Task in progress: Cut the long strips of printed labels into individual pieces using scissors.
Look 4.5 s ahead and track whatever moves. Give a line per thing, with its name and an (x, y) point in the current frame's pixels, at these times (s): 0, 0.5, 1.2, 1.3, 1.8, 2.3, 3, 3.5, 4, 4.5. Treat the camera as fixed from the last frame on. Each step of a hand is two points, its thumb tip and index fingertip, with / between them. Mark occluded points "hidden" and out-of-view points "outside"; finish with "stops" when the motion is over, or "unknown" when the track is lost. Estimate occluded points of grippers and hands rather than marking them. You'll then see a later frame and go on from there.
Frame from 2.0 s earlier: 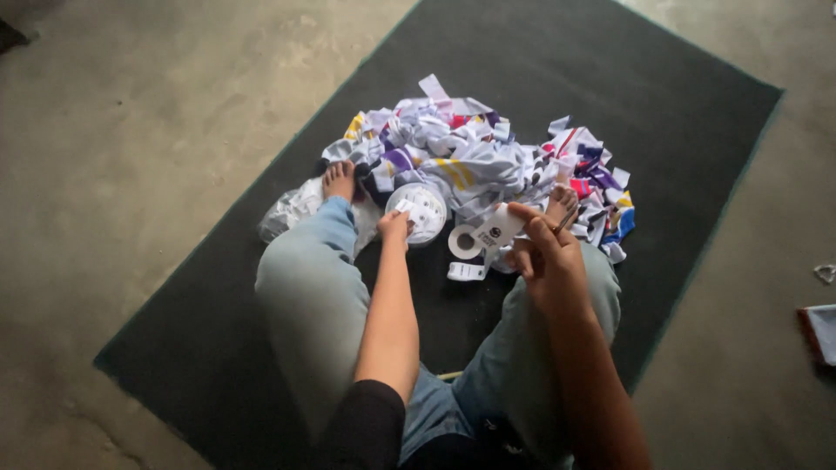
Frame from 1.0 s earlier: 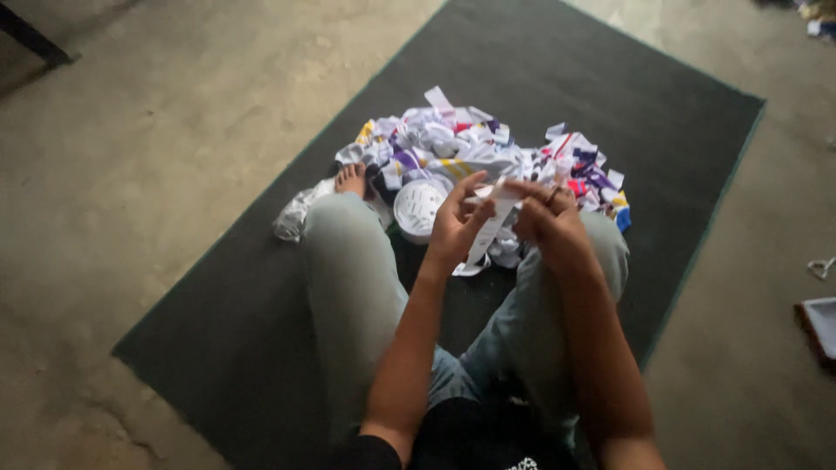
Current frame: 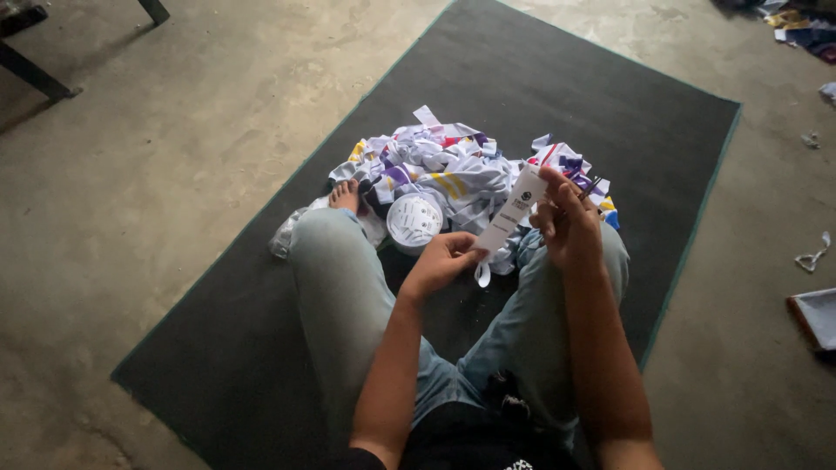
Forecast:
long white printed label strip: (512, 211) (506, 231) (499, 231) (499, 230) (495, 237) (499, 227) (506, 230) (501, 239) (495, 233) (474, 225)
black thread snips: (584, 195) (566, 200) (542, 204) (541, 205) (540, 206) (540, 203) (545, 202) (543, 205) (553, 200) (558, 199)
left hand: (489, 253)/(491, 250) (497, 244)/(500, 229) (498, 245)/(499, 234) (495, 242)/(497, 233) (496, 241)/(497, 230) (499, 234)/(497, 222) (507, 242)/(502, 222) (506, 236)/(510, 214) (500, 225)/(501, 196) (481, 210)/(475, 182)
right hand: (567, 189)/(547, 169) (544, 199)/(528, 182) (517, 212)/(506, 192) (518, 209)/(507, 189) (515, 210)/(505, 189) (517, 208)/(507, 188) (521, 211)/(512, 193) (519, 211)/(513, 191) (537, 217)/(535, 209) (552, 212)/(548, 205)

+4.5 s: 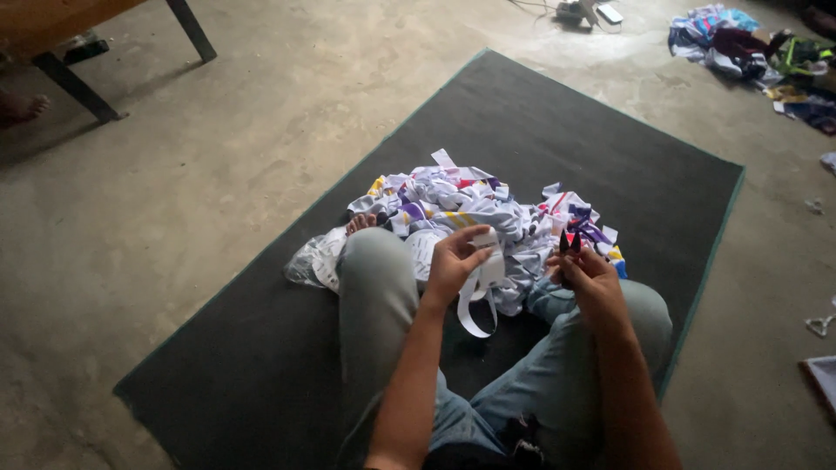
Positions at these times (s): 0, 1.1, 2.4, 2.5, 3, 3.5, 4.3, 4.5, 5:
long white printed label strip: (487, 266) (479, 268) (494, 280) stops
black thread snips: (570, 248) (561, 254) (529, 264) (528, 263) (527, 266) (526, 264) (523, 267) stops
left hand: (495, 253)/(491, 226) (481, 251)/(480, 231) (498, 277)/(502, 241) (498, 278)/(502, 243) (497, 280)/(503, 244) (496, 278)/(501, 242) (499, 285)/(506, 250) stops
right hand: (563, 260)/(560, 253) (573, 248)/(561, 267) (521, 265)/(522, 272) (519, 266)/(521, 271) (521, 265)/(521, 269) (524, 265)/(522, 267) (518, 269)/(518, 269) stops

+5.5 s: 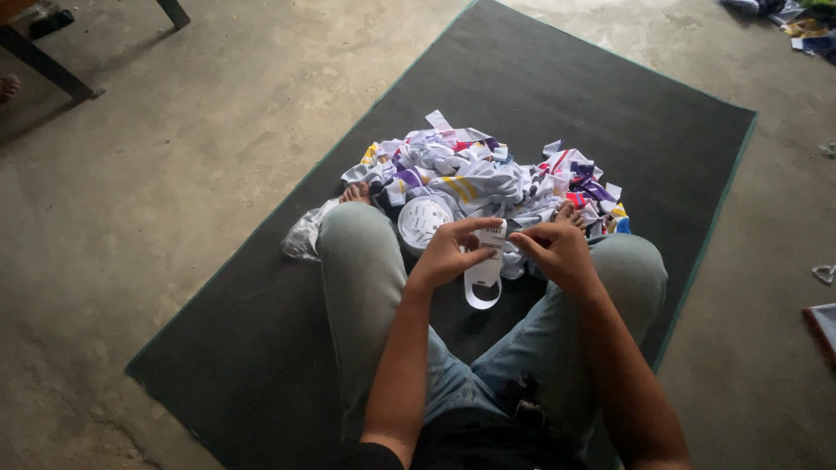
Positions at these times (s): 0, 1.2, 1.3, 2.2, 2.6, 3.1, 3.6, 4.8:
black thread snips: (513, 236) (511, 237) (511, 236) (512, 234) (518, 225) (524, 216) (527, 212) (518, 218)
left hand: (494, 255)/(502, 217) (499, 258)/(506, 220) (499, 259)/(506, 222) (497, 252)/(504, 213) (492, 245)/(495, 205) (498, 241)/(497, 203) (499, 232)/(501, 225) (497, 232)/(500, 226)
right hand: (512, 238)/(513, 240) (511, 239)/(511, 239) (509, 240)/(511, 240) (515, 230)/(517, 237) (529, 223)/(523, 237) (503, 229)/(506, 236) (505, 225)/(508, 225) (518, 232)/(519, 212)

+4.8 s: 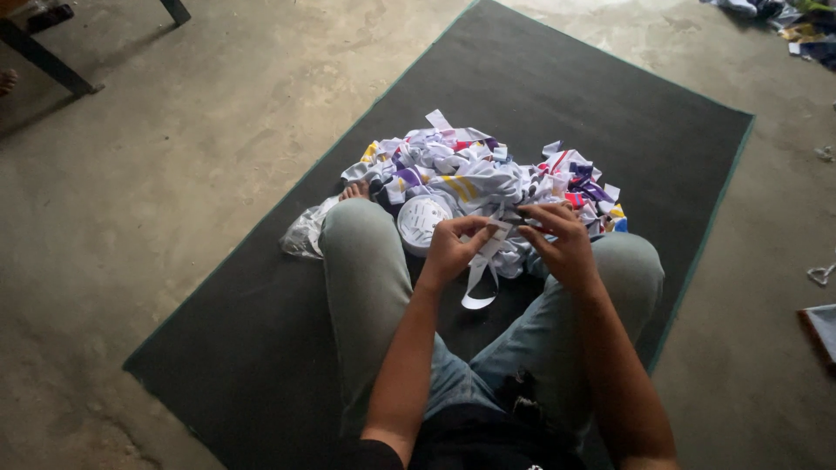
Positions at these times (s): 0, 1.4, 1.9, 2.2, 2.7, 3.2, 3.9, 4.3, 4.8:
long white printed label strip: (486, 253) (491, 260) (488, 260) (486, 259) (485, 255) (483, 248) (522, 233) (525, 235) (541, 227)
black thread snips: (519, 217) (506, 226) (505, 228) (505, 227) (517, 216) (524, 219) (585, 203) (620, 200) (702, 161)
left hand: (498, 230)/(501, 224) (497, 233)/(502, 225) (498, 232)/(503, 225) (498, 233)/(502, 228) (498, 231)/(502, 226) (488, 221)/(491, 219) (518, 252)/(520, 249) (485, 279)/(479, 277) (422, 305)/(420, 308)
right hand: (519, 230)/(519, 210) (510, 237)/(508, 221) (508, 236)/(507, 220) (509, 234)/(507, 219) (524, 223)/(520, 210) (517, 231)/(519, 211) (581, 203)/(543, 194) (612, 196)/(576, 184) (689, 164)/(647, 130)

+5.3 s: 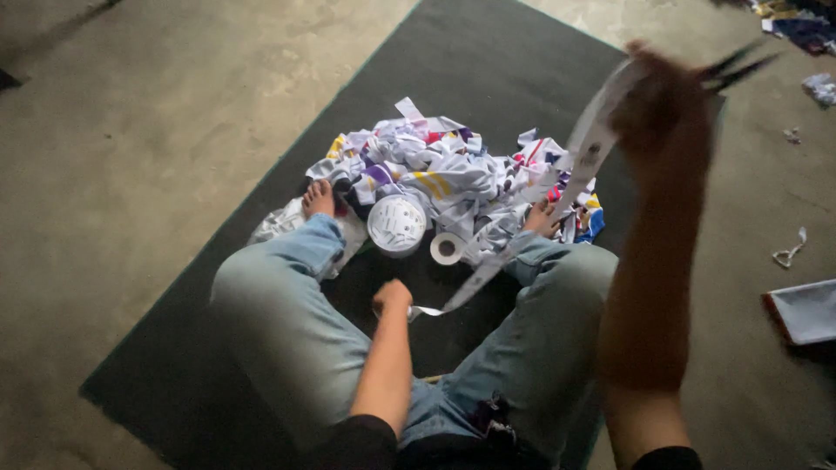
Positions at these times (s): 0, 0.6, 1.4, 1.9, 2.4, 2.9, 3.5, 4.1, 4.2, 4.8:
long white printed label strip: (575, 183) (547, 224) (527, 215) (527, 199) (544, 222) (515, 217) (509, 210) (512, 212) (512, 213) (497, 215)
black thread snips: (734, 68) (627, 138) (570, 139) (567, 133) (575, 123) (537, 137) (555, 136) (555, 142) (554, 145) (544, 156)
left hand: (401, 302)/(399, 298) (396, 222)/(383, 225) (432, 236)/(419, 206) (416, 234)/(406, 222) (446, 153)/(446, 125) (512, 187)/(522, 166) (495, 139)/(496, 128) (516, 134)/(522, 129) (517, 141)/(518, 122) (492, 120)/(483, 122)
right hand: (650, 61)/(637, 52) (598, 139)/(572, 139) (537, 149)/(524, 149) (536, 145)/(519, 142) (548, 135)/(519, 137) (514, 155)/(499, 147) (528, 156)/(519, 155) (534, 161)/(514, 152) (533, 161)/(513, 152) (521, 172)/(507, 167)

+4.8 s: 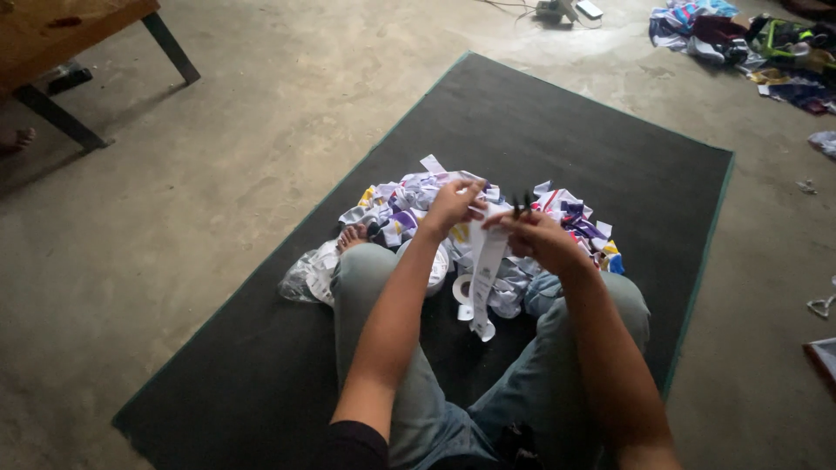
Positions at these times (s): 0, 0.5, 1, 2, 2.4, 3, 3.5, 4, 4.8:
long white printed label strip: (487, 261) (486, 250) (477, 267) (501, 267) (480, 225) (493, 226) (499, 241) (506, 229) (563, 210)
black thread snips: (521, 208) (516, 203) (505, 212) (511, 209) (505, 224) (534, 201) (538, 194) (551, 186) (683, 192)
left hand: (483, 180)/(477, 181) (494, 197)/(492, 186) (488, 200)/(491, 200) (505, 201)/(508, 213) (467, 188)/(462, 170) (489, 186)/(500, 188) (494, 201)/(502, 187) (508, 232)/(502, 190) (494, 236)/(499, 211)
right hand: (501, 222)/(491, 218) (497, 216)/(486, 212) (492, 227)/(493, 233) (499, 225)/(511, 235) (492, 242)/(487, 248) (517, 214)/(498, 219) (520, 203)/(501, 203) (530, 195)/(511, 182) (668, 177)/(642, 168)

